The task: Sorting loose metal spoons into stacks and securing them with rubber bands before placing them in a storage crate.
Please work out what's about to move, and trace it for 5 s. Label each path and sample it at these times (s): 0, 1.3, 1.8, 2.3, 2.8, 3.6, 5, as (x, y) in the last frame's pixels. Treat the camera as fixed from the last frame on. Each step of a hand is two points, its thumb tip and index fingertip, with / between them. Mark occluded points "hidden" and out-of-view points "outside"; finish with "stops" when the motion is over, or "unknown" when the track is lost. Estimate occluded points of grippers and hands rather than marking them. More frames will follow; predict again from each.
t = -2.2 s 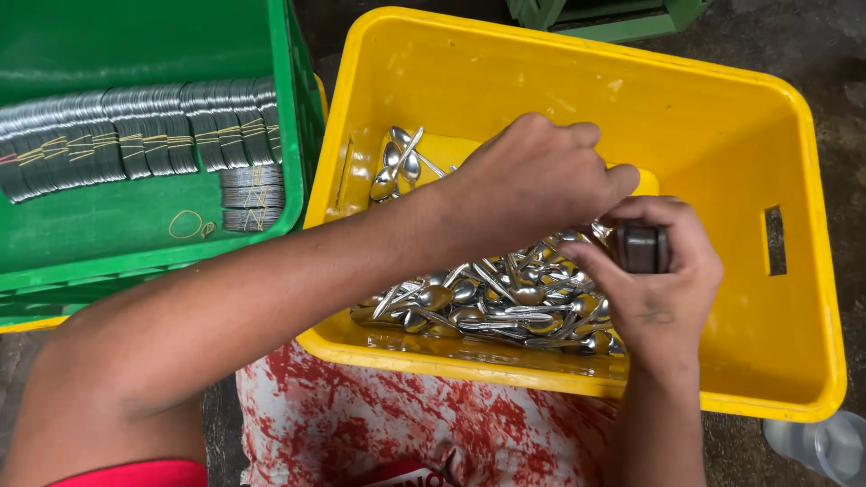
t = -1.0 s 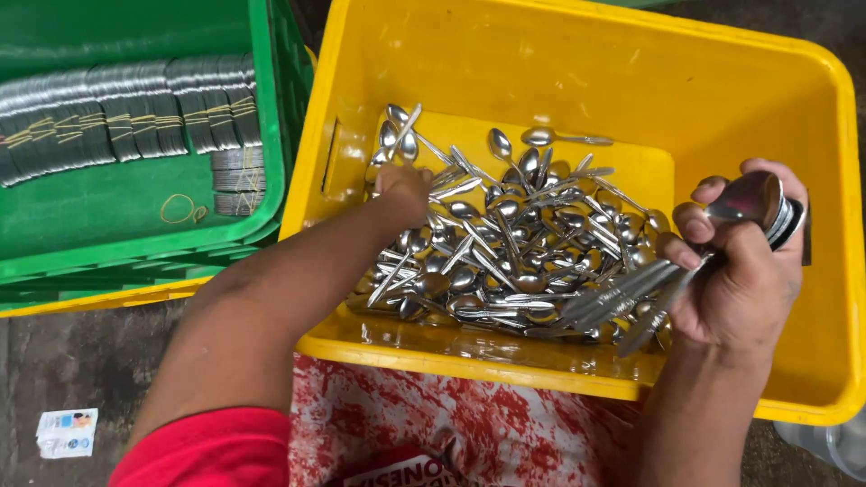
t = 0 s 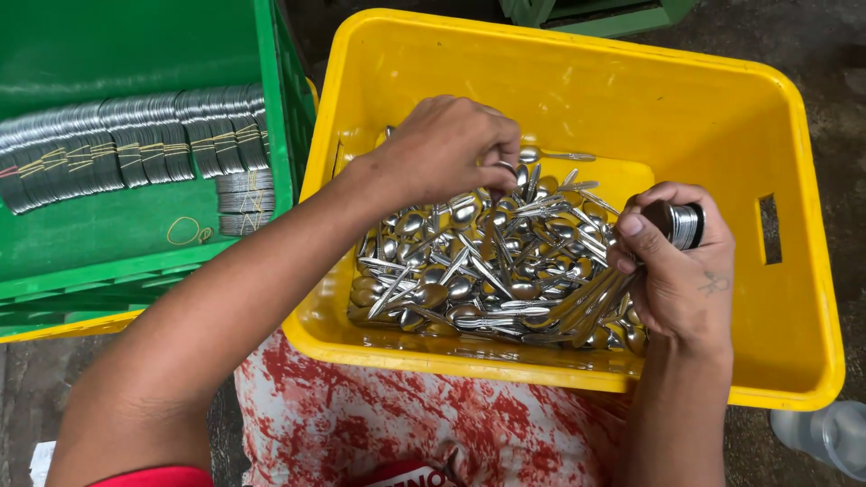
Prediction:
stack of metal spoons: (629, 260) (662, 248) (654, 232) (671, 245) (659, 245) (706, 236) (626, 279)
left hand: (509, 187)/(497, 175) (527, 151)/(519, 161) (668, 178)/(678, 175) (502, 241)/(489, 205) (594, 173)/(577, 183) (546, 188)/(542, 176) (641, 209)/(626, 192)
right hand: (632, 221)/(654, 203) (672, 201)/(707, 187) (654, 219)/(694, 187) (693, 209)/(720, 172) (673, 215)/(703, 168) (743, 220)/(776, 173) (708, 203)/(684, 207)

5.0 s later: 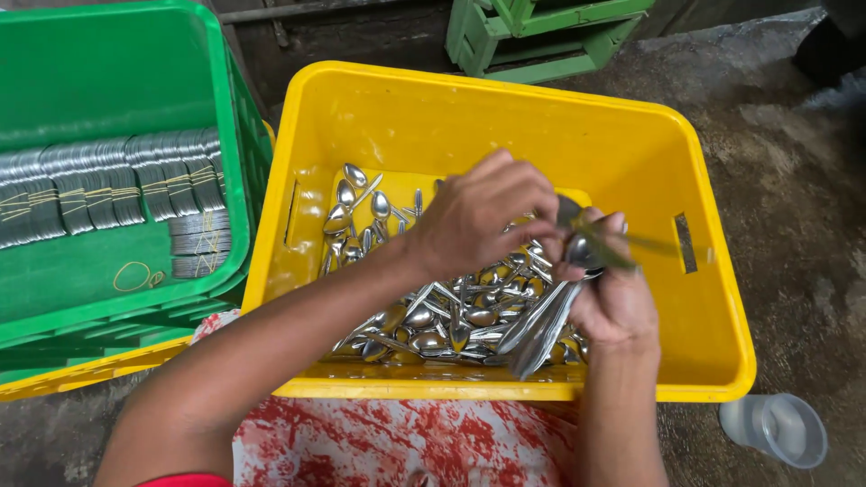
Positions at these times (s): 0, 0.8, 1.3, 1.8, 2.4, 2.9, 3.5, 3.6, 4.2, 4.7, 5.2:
stack of metal spoons: (562, 291) (589, 280) (585, 280) (584, 275) (652, 278) (562, 272) (595, 274) (601, 267) (603, 276) (595, 263) (623, 258)
single metal spoon: hidden hidden hidden hidden hidden hidden hidden hidden hidden (509, 200) (629, 266)
left hand: (559, 229)/(546, 216) (403, 248)/(371, 247) (426, 192)/(419, 191) (532, 289)/(548, 249) (405, 205)/(397, 206) (565, 206)/(562, 208) (441, 214)/(439, 201) (475, 188)/(477, 179) (446, 220)/(475, 215) (492, 217)/(482, 216) (463, 231)/(447, 224)
right hand: (620, 220)/(603, 225) (612, 250)/(625, 203) (609, 228)/(623, 213) (627, 223)/(636, 216) (698, 230)/(711, 221) (573, 248)/(593, 223) (608, 234)/(629, 218) (590, 238)/(610, 225) (619, 247)/(639, 209) (624, 225)/(645, 212) (657, 229)/(681, 202)

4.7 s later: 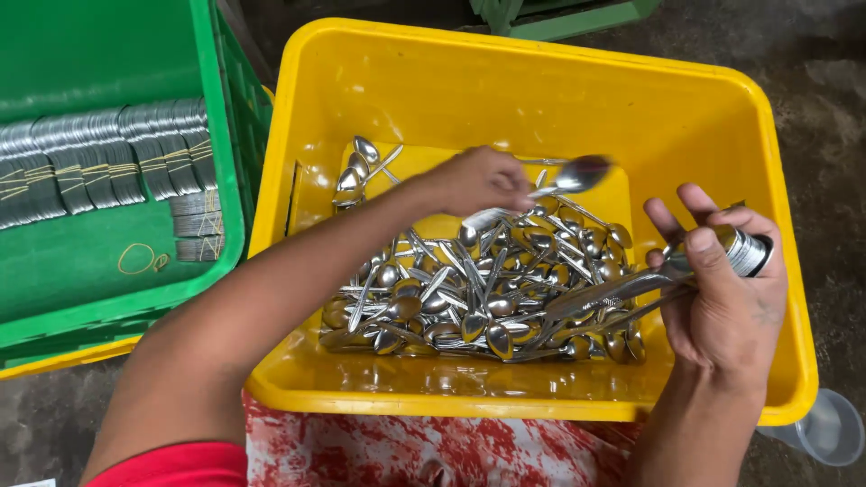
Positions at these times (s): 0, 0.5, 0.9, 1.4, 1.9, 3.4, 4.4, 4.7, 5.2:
stack of metal spoons: (656, 280) (689, 273) (675, 285) (700, 289) (680, 286) (695, 305) (543, 348) (470, 399) (381, 398)
single metal spoon: (548, 189) (696, 282) hidden hidden hidden hidden hidden hidden hidden
left hand: (526, 209)/(514, 206) (489, 218)/(472, 209) (519, 173)/(514, 177) (554, 172)/(535, 175) (540, 148)/(521, 150) (554, 157)/(535, 157) (573, 298)/(552, 217) (429, 461)/(429, 415) (344, 459)/(327, 425)
right hand: (700, 238)/(728, 222) (739, 242)/(773, 209) (705, 250)/(736, 229) (746, 265)/(784, 210) (713, 256)/(748, 234) (739, 282)/(762, 232) (572, 287)/(592, 223) (502, 354)/(518, 306) (399, 347)/(422, 300)

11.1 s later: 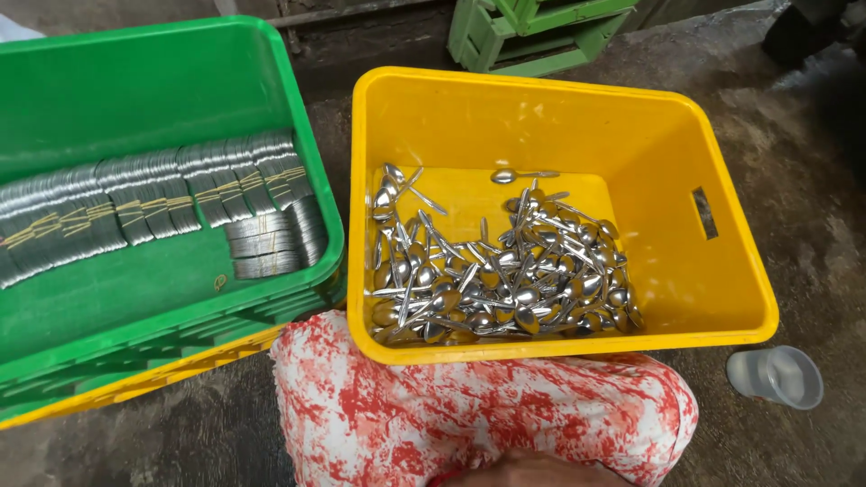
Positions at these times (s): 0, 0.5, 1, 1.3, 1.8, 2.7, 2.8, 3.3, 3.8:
stack of metal spoons: hidden hidden (420, 399) (462, 468) (419, 396) (461, 486) (506, 479) (415, 413) (444, 422)
yellow rubber band: hidden (418, 466) (485, 390) (469, 409) (447, 421) (464, 448) (472, 447) (427, 445) (430, 439)

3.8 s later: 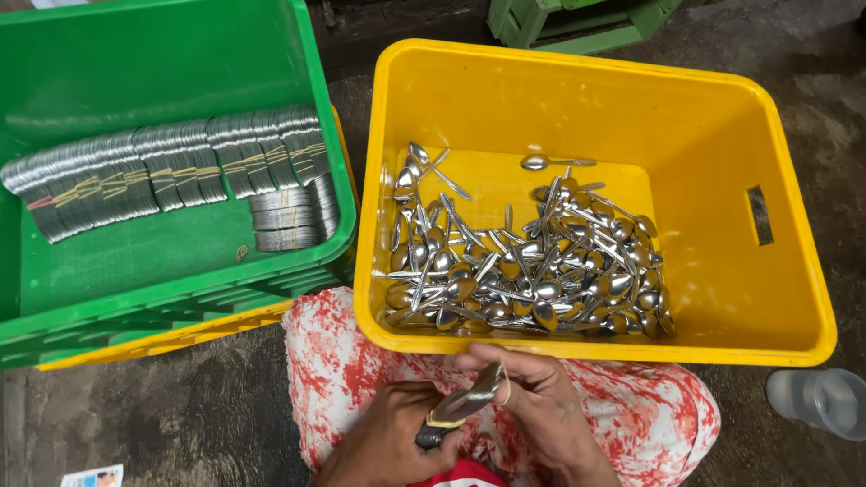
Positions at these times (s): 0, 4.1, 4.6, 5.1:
stack of metal spoons: (457, 406) (190, 185) (172, 193) (212, 181)
left hand: (452, 438)/(457, 424) (130, 182)/(102, 175) (215, 211)/(207, 200) (207, 178)/(191, 185)

